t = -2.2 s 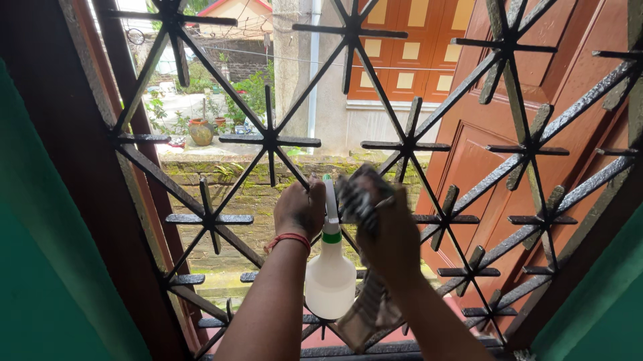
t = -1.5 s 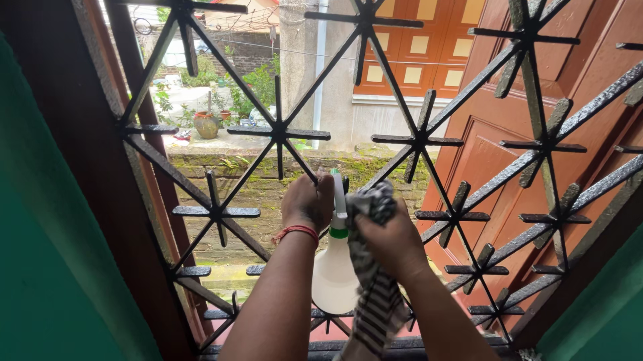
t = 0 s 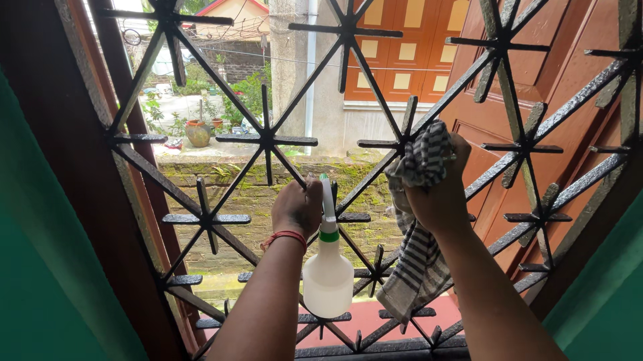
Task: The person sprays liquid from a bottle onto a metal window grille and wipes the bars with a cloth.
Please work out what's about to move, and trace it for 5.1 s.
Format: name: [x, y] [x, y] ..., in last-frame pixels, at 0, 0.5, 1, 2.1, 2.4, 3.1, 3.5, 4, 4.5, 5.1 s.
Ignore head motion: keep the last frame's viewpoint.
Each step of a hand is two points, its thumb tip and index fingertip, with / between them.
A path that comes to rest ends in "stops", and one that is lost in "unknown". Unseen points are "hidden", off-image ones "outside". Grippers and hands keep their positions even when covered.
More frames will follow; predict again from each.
black and white striped cloth: [417, 221] [447, 195] [433, 223] [381, 201] [365, 166] [355, 211] [380, 255] [362, 193] [361, 255] [362, 278]
right hand: [405, 170]/[433, 143] [429, 135]/[425, 129] [442, 167]/[448, 161] [372, 160]/[381, 130] [334, 103]/[358, 71] [358, 185]/[349, 145] [367, 250]/[358, 228] [372, 196]/[359, 177] [353, 193]/[353, 179] [366, 258]/[357, 228]

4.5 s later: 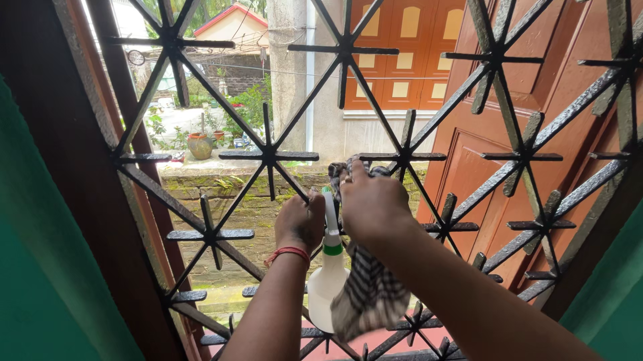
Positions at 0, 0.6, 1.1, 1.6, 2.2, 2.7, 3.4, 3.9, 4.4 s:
black and white striped cloth: [368, 266] [369, 289] [362, 272] [358, 285] [423, 208] [413, 218] [469, 264] [435, 270] [420, 256]
right hand: [358, 204]/[357, 190] [372, 270]/[363, 239] [356, 234]/[361, 224] [352, 231]/[355, 219] [443, 164]/[458, 132] [438, 137]/[432, 139] [477, 197]/[468, 186] [426, 214]/[442, 204] [397, 197]/[395, 168]

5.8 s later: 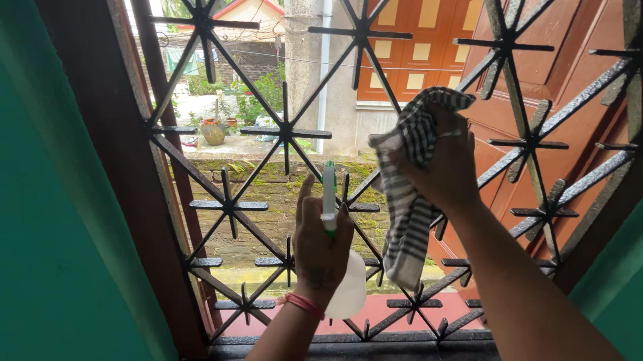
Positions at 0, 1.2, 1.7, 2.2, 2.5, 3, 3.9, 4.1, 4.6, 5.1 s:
white spray bottle with green collar: [344, 273] [371, 264] [364, 265] [349, 288] [349, 252] [341, 266] [335, 263] stops
black and white striped cloth: [412, 180] [439, 183] [439, 186] [437, 188] [437, 187] [433, 192] [391, 168] [390, 161] [454, 218] [375, 229]
left hand: [346, 211]/[329, 204] [396, 183]/[371, 185] [381, 181]/[354, 185] [356, 216]/[340, 212] [354, 176]/[340, 178] [350, 194]/[323, 190] [353, 210]/[328, 208] [357, 218]/[328, 206] [358, 230]/[328, 204] [360, 243]/[327, 202]
right hand: [404, 148]/[435, 108] [427, 159]/[434, 112] [427, 159]/[437, 111] [427, 159]/[438, 112] [429, 158]/[439, 111] [430, 160]/[440, 114] [391, 125]/[405, 94] [393, 132]/[401, 105] [419, 164]/[443, 122] [371, 205]/[384, 176]

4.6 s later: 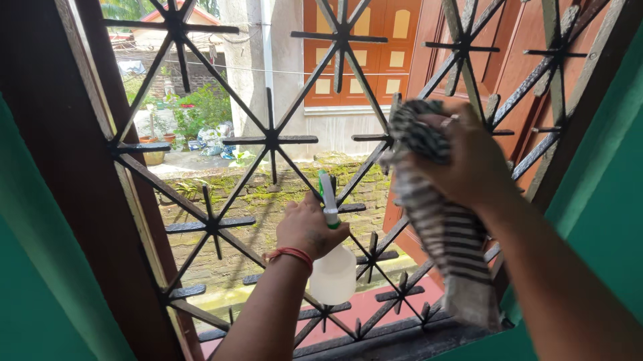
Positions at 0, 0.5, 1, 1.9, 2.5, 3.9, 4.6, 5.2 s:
black and white striped cloth: [440, 206] [363, 226] [431, 230] [368, 264] [368, 228] [364, 268] [425, 272] [353, 183]
left hand: [347, 229]/[313, 207] [350, 241]/[311, 206] [348, 249]/[313, 207] [348, 247]/[309, 204] [349, 248]/[311, 205] [345, 257]/[312, 205] stops
right hand: [405, 160]/[420, 120] [356, 203]/[365, 175] [389, 190]/[381, 150] [360, 232]/[360, 206] [391, 156]/[370, 165] [347, 199]/[351, 206] [388, 209]/[394, 188] [348, 209]/[354, 177]

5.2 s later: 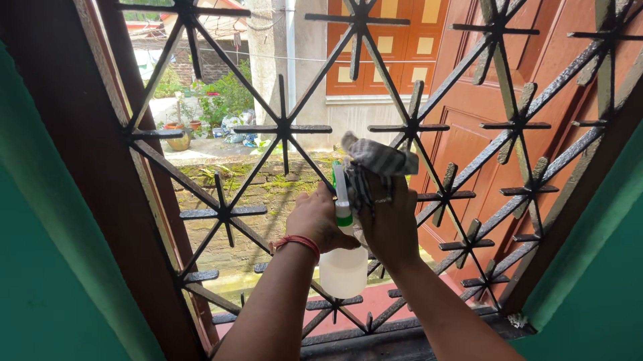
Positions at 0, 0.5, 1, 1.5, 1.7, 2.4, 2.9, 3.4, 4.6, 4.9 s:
black and white striped cloth: [370, 175] [403, 205] [359, 205] [411, 141] [382, 129] [362, 202] [383, 265] [412, 173] [408, 151] [378, 198]
left hand: [357, 250]/[324, 196] [357, 251]/[323, 196] [355, 249]/[322, 194] [357, 251]/[322, 193] [356, 250]/[322, 194] [354, 256]/[327, 195] [360, 250]/[329, 199] [361, 216]/[327, 200] [367, 255]/[331, 198] [364, 254]/[330, 198]
right hand: [363, 203]/[371, 168] [415, 183]/[407, 176] [353, 226]/[369, 194] [434, 108]/[452, 89] [367, 139]/[406, 92] [363, 253]/[374, 225] [373, 294]/[386, 278] [437, 160]/[454, 138] [403, 163]/[428, 134] [369, 226]/[377, 206]

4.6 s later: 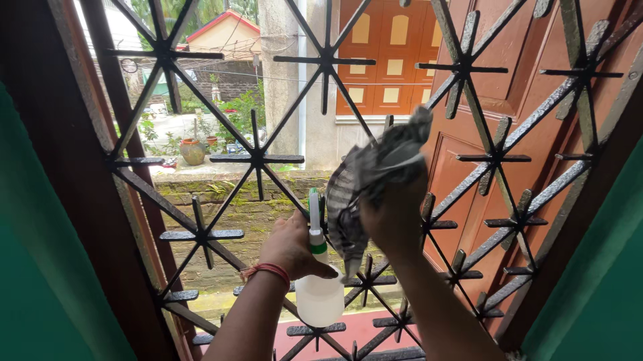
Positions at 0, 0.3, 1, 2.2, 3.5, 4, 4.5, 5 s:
black and white striped cloth: [370, 180] [348, 224] [382, 208] [270, 300] [300, 189] [313, 205] [312, 172] [324, 221]
left hand: [335, 280]/[306, 223] [333, 279]/[305, 222] [334, 281]/[301, 222] [239, 287]/[243, 270] [311, 213]/[303, 177] [321, 234]/[316, 205] [322, 181]/[298, 153] [329, 225]/[322, 197]
right hand: [367, 192]/[387, 165] [339, 251]/[347, 231] [411, 171]/[409, 155] [316, 260]/[317, 242] [364, 183]/[400, 180] [340, 186]/[335, 217] [344, 194]/[334, 212] [343, 191]/[331, 213]

